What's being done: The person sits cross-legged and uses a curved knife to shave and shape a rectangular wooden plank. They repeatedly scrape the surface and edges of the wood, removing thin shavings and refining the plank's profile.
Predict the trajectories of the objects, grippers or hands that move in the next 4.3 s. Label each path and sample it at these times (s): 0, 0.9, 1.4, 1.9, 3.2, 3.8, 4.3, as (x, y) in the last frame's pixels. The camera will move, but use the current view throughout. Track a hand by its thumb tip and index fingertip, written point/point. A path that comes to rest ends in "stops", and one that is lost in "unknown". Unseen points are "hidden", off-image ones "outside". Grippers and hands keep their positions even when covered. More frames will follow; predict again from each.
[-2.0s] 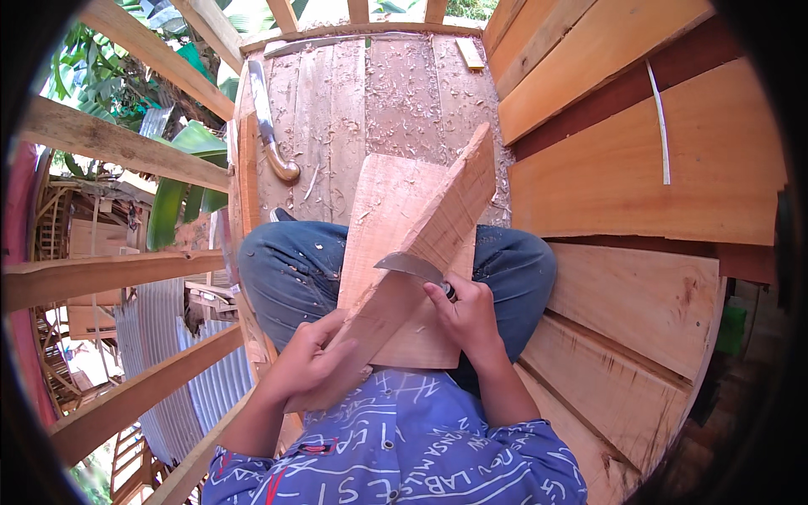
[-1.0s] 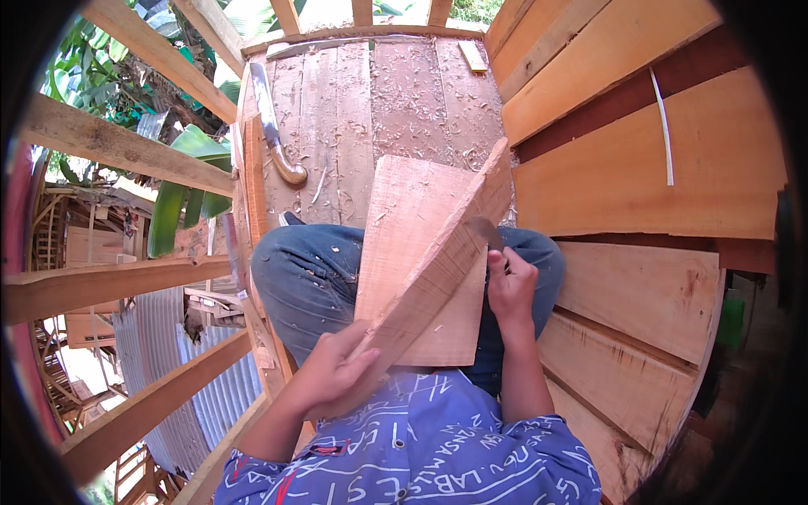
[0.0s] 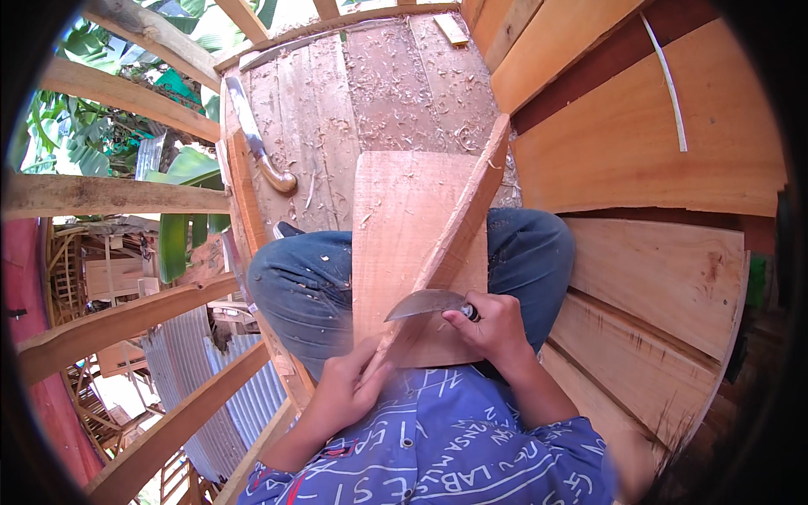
tapered wooden plank with rough edge: (448, 252) (440, 249) (440, 250) (428, 251) (453, 244) (461, 246) (465, 247)
short curved knife with wooden handle: (452, 303) (472, 277) (470, 278) (484, 225) (462, 286) (492, 266) (560, 218)
left hand: (387, 367)/(387, 341) (393, 372)/(389, 332) (390, 369)/(388, 336) (384, 368)/(382, 335) (397, 370)/(396, 334) stops
right hand: (437, 316)/(467, 312) (450, 295)/(510, 283) (450, 295)/(498, 284) (479, 229)/(504, 247) (445, 301)/(490, 295) (478, 279)/(518, 283) (552, 229)/(557, 254)

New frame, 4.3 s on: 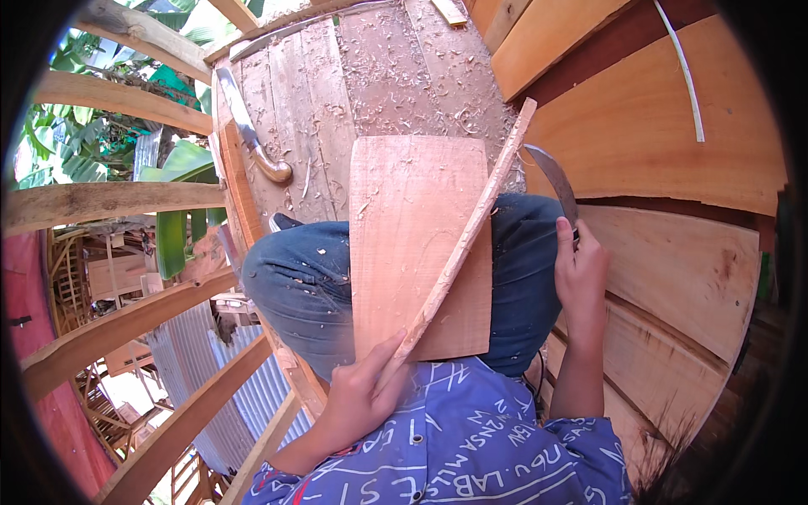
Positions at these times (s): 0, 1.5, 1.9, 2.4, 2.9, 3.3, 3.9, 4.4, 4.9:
tapered wooden plank with rough edge: (470, 236) (416, 230) (428, 229) (435, 230) (403, 277) (409, 291) (418, 261) (421, 252) (430, 244)
short curved knife with wooden handle: (568, 206) (485, 226) (459, 288) (482, 272) (525, 205) (537, 213) (488, 253) (545, 201) (491, 252)
left hand: (402, 369)/(401, 331) (384, 371)/(376, 331) (382, 372)/(376, 330) (387, 372)/(380, 331) (397, 371)/(391, 327) (420, 362)/(410, 319) (396, 371)/(390, 334) stops
right hand: (560, 217)/(565, 243) (465, 246)/(524, 238) (474, 329)/(468, 324) (499, 309)/(491, 298) (532, 274)/(519, 263) (565, 249)/(553, 243) (506, 294)/(497, 286) (525, 263)/(528, 247) (517, 272)/(515, 263)

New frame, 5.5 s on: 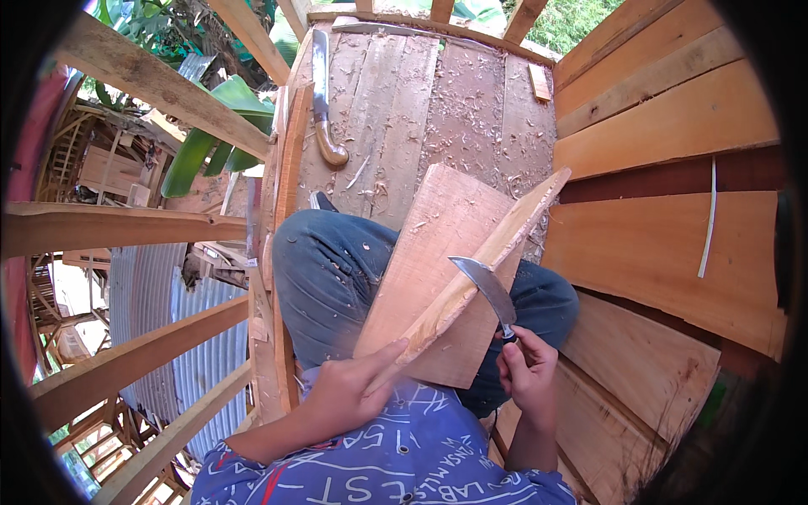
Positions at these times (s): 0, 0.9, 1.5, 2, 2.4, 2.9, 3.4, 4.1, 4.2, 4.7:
tapered wooden plank with rough edge: (462, 284) (467, 276) (468, 272) (471, 269) (471, 269) (472, 273) (479, 274) stops
short curved knife with wooden handle: (502, 308) (603, 287) (604, 293) (501, 305) (501, 307) (500, 309) (512, 313) (498, 317) (498, 317) (515, 317)
right hand: (504, 343)/(496, 336) (576, 315)/(577, 310) (576, 321)/(578, 310) (504, 338)/(501, 324) (503, 342)/(491, 326) (507, 337)/(488, 334) (507, 334)/(499, 324) (492, 347)/(482, 344) (489, 346)/(480, 342) (505, 352)/(496, 347)

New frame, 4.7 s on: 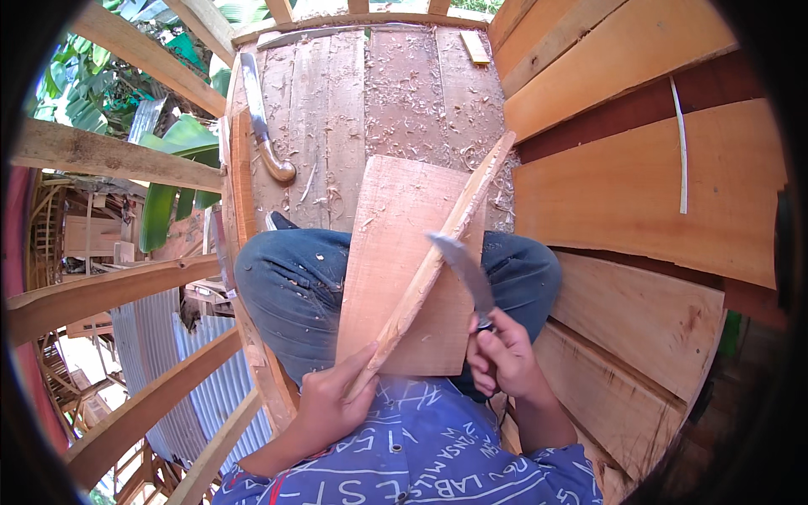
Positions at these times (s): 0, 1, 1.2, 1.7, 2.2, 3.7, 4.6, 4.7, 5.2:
tapered wooden plank with rough edge: (436, 256) (434, 259) (432, 257) (435, 257) (434, 257) (440, 256) (436, 259) (434, 263) (364, 249)
short curved knife with wooden handle: (481, 297) (472, 294) (509, 281) (470, 289) (469, 293) (454, 311) (479, 281) (477, 285) (489, 270)
left hand: (372, 382)/(371, 345) (372, 383)/(371, 344) (371, 381)/(370, 345) (372, 382)/(371, 343) (372, 381)/(372, 343) (375, 384)/(374, 346) (371, 380)/(373, 341) (373, 378)/(377, 338) (323, 378)/(322, 330)
right hand: (478, 334)/(468, 331) (469, 328)/(463, 320) (492, 304)/(497, 295) (476, 321)/(463, 310) (474, 322)/(457, 300) (475, 321)/(468, 328) (480, 311)/(479, 293) (476, 311)/(484, 292) (472, 302)/(490, 285)

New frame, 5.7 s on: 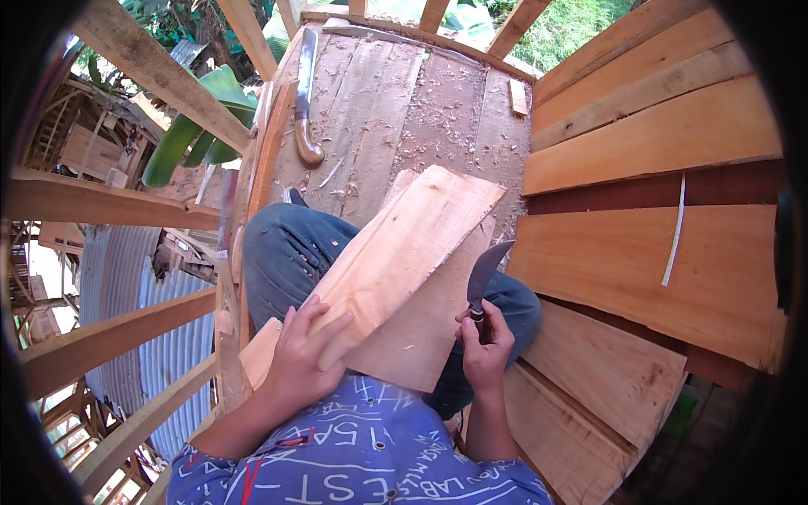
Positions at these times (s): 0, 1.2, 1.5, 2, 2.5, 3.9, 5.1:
tapered wooden plank with rough edge: (385, 265) (379, 302) (363, 311) (343, 324) (341, 313) (389, 273) (366, 258)
short curved knife with wooden handle: (476, 293) (520, 271) (504, 256) (524, 236) (521, 218) (426, 337) (489, 342)
left hand: (338, 361)/(349, 319) (344, 377)/(321, 319) (350, 372)/(329, 316) (356, 365)/(342, 318) (358, 358)/(338, 309) (327, 361)/(298, 307) (325, 349)/(300, 293)
right hand: (464, 318)/(473, 300) (498, 289)/(507, 278) (489, 281)/(497, 269) (513, 264)/(526, 248) (509, 245)/(519, 231) (421, 346)/(440, 348) (467, 351)/(481, 355)

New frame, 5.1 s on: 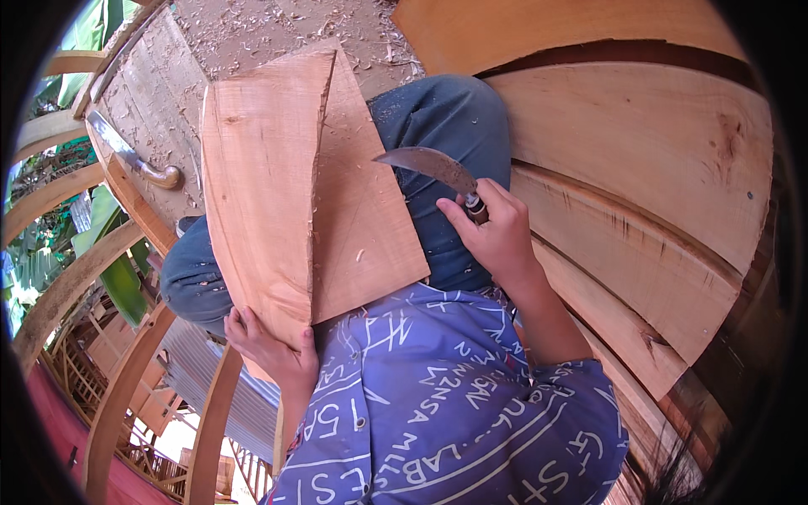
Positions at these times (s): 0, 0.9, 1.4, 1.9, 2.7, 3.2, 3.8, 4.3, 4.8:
tapered wooden plank with rough edge: (263, 215) (250, 195) (246, 199) (257, 208) (292, 219) (301, 210) (298, 206) (290, 213) (289, 210)
short curved knife with wooden handle: (460, 181) (446, 186) (446, 186) (446, 186) (454, 201) (378, 260) (388, 263) (376, 261) (373, 261)
left hand: (308, 326)/(243, 306) (298, 323)/(235, 305) (295, 324)/(235, 304) (302, 323)/(239, 306) (321, 334)/(254, 304) (316, 339)/(256, 304) (314, 339)/(253, 303) (310, 344)/(250, 305) (308, 344)/(247, 303)
right hand: (443, 210)/(463, 201) (484, 322)/(485, 312) (465, 334)/(467, 324) (470, 318)/(472, 308) (454, 235)/(464, 216) (392, 264)/(410, 253) (392, 274)/(409, 261) (379, 275)/(394, 257) (385, 265)/(397, 246)

